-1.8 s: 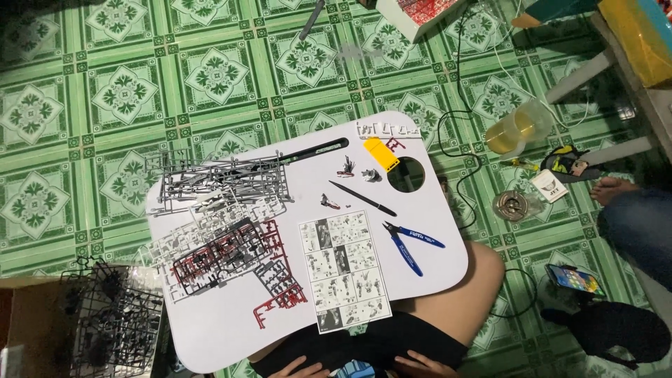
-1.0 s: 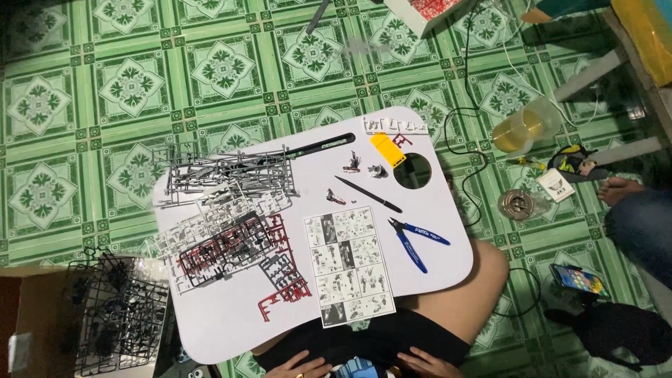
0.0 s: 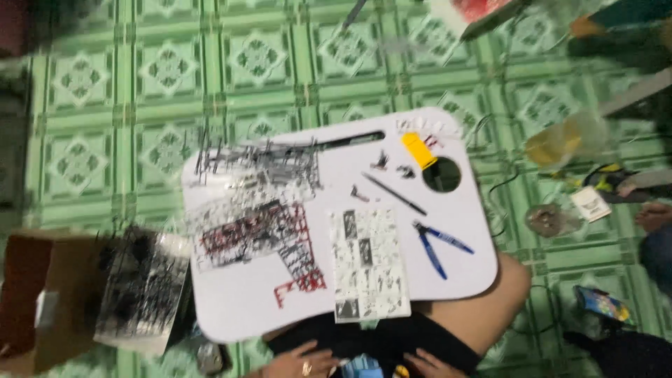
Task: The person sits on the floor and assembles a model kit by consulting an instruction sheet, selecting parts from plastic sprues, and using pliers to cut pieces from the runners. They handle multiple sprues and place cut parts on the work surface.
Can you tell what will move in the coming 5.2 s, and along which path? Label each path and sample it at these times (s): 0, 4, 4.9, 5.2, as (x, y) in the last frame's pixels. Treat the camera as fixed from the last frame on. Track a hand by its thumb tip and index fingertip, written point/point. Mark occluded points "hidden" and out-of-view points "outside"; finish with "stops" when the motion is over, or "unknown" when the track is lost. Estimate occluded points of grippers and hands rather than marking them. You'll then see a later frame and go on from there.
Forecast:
left hand: (315, 369)/(332, 357) outside unknown
right hand: (415, 372)/(404, 357) (551, 320)/(554, 313) (370, 288)/(368, 285) (344, 294)/(341, 290)

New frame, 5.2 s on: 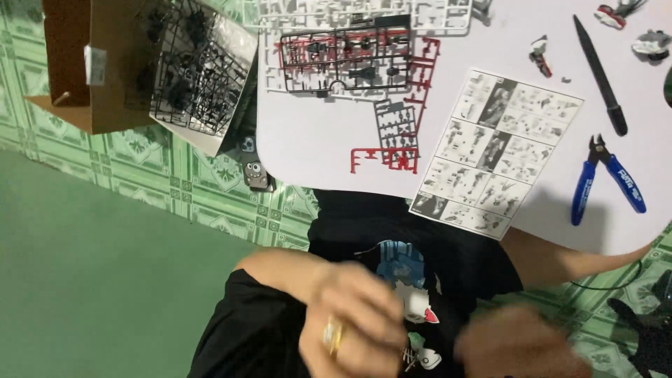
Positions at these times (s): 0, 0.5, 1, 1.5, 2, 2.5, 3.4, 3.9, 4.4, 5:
small gray sprue: (397, 129) (397, 129) (397, 129) (397, 129) (397, 129) (397, 129) (377, 177) (383, 186) (436, 209) (468, 182)
small red sprue piece: (384, 160) (384, 160) (384, 160) (398, 174) (347, 153) (339, 143) (341, 133) (349, 128) (343, 135) (343, 135)
left hand: (372, 356)/(357, 357) (379, 190)/(377, 158) (375, 185)/(378, 158) (367, 178)/(379, 157) (332, 157)/(336, 134) (326, 141)/(329, 122) (324, 139)/(321, 117) (318, 138)/(322, 121) (423, 237)/(426, 173) (452, 200)/(454, 157)
right hand: (427, 198)/(428, 195) (446, 179)/(446, 172) (495, 187)/(493, 181) (522, 197)/(523, 191) (495, 201)/(495, 194) (383, 201)/(385, 185) (383, 206)/(383, 194) (394, 208)/(385, 203) (449, 218)/(439, 214) (567, 181)/(595, 171)

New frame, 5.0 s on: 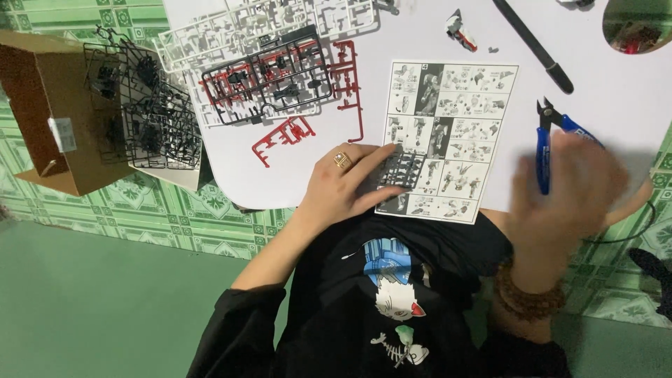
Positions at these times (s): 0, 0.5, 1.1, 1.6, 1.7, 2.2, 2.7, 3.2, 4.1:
blue-handled cutting pliers: (556, 134) (526, 153) (478, 154) (483, 158) (486, 162) (477, 156) (478, 159) (468, 155) (468, 155)
small gray sprue: (399, 170) (401, 172) (403, 175) (403, 175) (404, 176) (401, 181) (345, 176) (324, 175) (328, 175)
left hand: (401, 188)/(392, 144) (403, 191)/(395, 144) (405, 195)/(403, 150) (406, 197)/(399, 145) (407, 197)/(398, 144) (405, 201)/(392, 154) (347, 193)/(334, 163) (269, 169)/(263, 157) (268, 172)/(252, 150)
right hand: (519, 146)/(543, 131) (508, 159)/(534, 140) (470, 167)/(484, 143) (478, 167)/(492, 151) (482, 170)/(494, 155) (472, 171)/(479, 146) (456, 174)/(481, 144) (499, 172)/(521, 146) (356, 186)/(350, 165)

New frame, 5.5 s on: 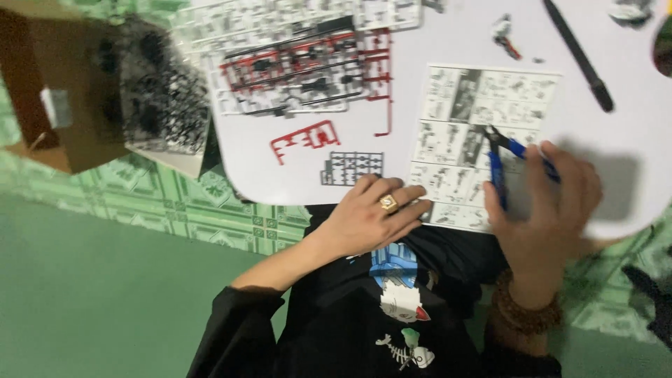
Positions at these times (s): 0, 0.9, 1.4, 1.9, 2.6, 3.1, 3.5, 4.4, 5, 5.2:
black rectangular sprue: (294, 71) (296, 85) (323, 152) (309, 148) stops
long red sprue: (284, 63) (284, 63) (284, 63) (284, 66) (310, 141) stops
white sprue with stepped frame: outside outside outside outside outside outside outside outside (336, 112) (330, 134)
left hand: (417, 218)/(426, 199) (252, 127)/(238, 104) (262, 163)/(263, 165) (245, 106)/(224, 84) (253, 153)/(249, 141) (241, 111)/(221, 90) (231, 92)/(213, 72) (233, 58)/(199, 20) (265, 158)/(249, 129) (264, 166)/(255, 143)
right hand: (488, 181)/(526, 149) (381, 117)/(379, 77) (399, 168)/(398, 154) (376, 108)/(382, 52) (400, 152)/(395, 130) (388, 104)/(405, 72) (401, 92)/(399, 70) (358, 52)/outside (417, 160)/(417, 119) (414, 171)/(410, 135)

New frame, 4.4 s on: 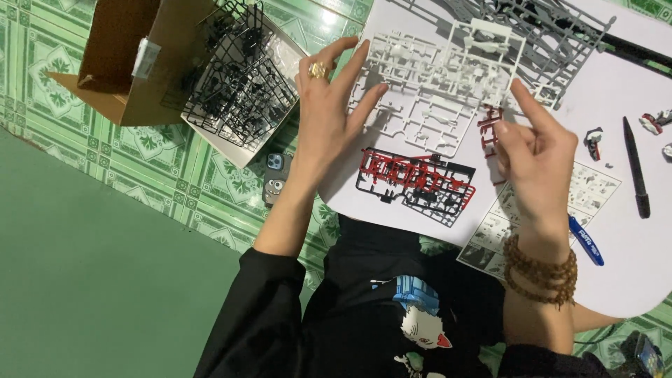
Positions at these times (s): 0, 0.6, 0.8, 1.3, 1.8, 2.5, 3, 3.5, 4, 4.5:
white sprue with stepped frame: (452, 63) (451, 165) (431, 179) (421, 189) stops
long narrow white sprue: (458, 73) (458, 73) (458, 73) (458, 73) (444, 74) (445, 95) (451, 138) (411, 189) (426, 184) (397, 177)
left hand: (383, 89)/(371, 49) (373, 181)/(373, 152) (365, 186)/(368, 165) (370, 179)/(373, 151) (384, 191)/(384, 148) (380, 184)/(383, 159) (373, 185)/(373, 168) (324, 149)/(323, 127) (332, 144)/(333, 120) (326, 140)/(327, 115)
right hand: (496, 126)/(515, 82) (504, 227)/(514, 194) (491, 234)/(497, 204) (504, 200)/(508, 179) (509, 123)/(518, 89) (496, 126)/(500, 99) (500, 156)/(509, 131) (461, 218)/(464, 187) (500, 218)/(505, 198) (597, 237)/(614, 216)

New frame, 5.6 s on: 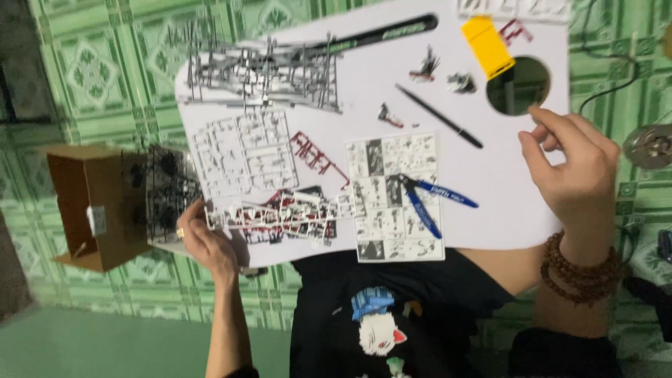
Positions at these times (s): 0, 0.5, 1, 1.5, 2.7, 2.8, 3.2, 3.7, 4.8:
white sprue with stepped frame: (297, 215) (297, 215) (297, 215) (290, 215) (294, 210) (294, 211) (293, 211) (285, 205) (290, 201)
long narrow white sprue: (286, 212) (281, 216) (289, 221) (296, 219) (297, 212) (299, 212) (298, 213) (295, 206) (299, 203)
left hand: (197, 221)/(205, 201) (211, 215)/(205, 208) (231, 232)/(225, 225) (240, 236)/(233, 221) (259, 223)/(243, 205) (258, 223)/(241, 204) (255, 227)/(243, 202) (258, 230)/(240, 200) (253, 224)/(250, 201)
right hand: (523, 139)/(528, 115) (347, 228)/(350, 186) (341, 228)/(354, 178) (343, 228)/(352, 182) (325, 229)/(341, 184) (325, 229)/(340, 182) (323, 226)/(340, 179) (309, 218)/(334, 168) (310, 219)/(331, 164)

